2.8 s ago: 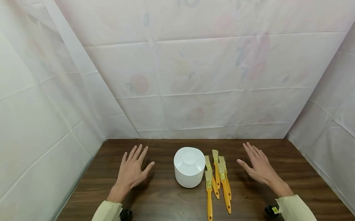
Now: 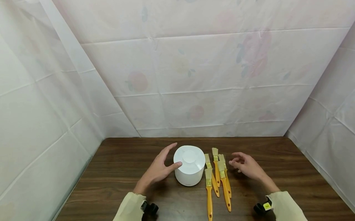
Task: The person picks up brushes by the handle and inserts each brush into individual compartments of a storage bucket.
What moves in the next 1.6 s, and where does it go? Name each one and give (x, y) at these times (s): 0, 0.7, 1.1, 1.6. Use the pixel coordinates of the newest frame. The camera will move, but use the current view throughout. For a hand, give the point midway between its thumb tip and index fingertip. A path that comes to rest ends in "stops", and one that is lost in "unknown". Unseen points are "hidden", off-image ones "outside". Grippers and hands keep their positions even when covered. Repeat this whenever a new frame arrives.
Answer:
left hand: (174, 154) (179, 158) (181, 160) (182, 159)
right hand: (226, 160) (221, 167) (220, 169) (219, 171)

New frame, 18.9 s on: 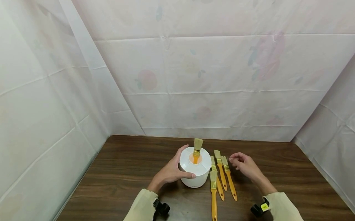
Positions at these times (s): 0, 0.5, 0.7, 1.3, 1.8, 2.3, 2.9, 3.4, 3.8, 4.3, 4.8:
yellow-handled paintbrush: (230, 178) (230, 178) (230, 178) (230, 178) (230, 177) (228, 177) (232, 175) (232, 175) (232, 173) (233, 169) hidden
right hand: (226, 159) (226, 163) (225, 165) (223, 166) (223, 167) (222, 168) (224, 166) (224, 165) (225, 164) (226, 158) unknown

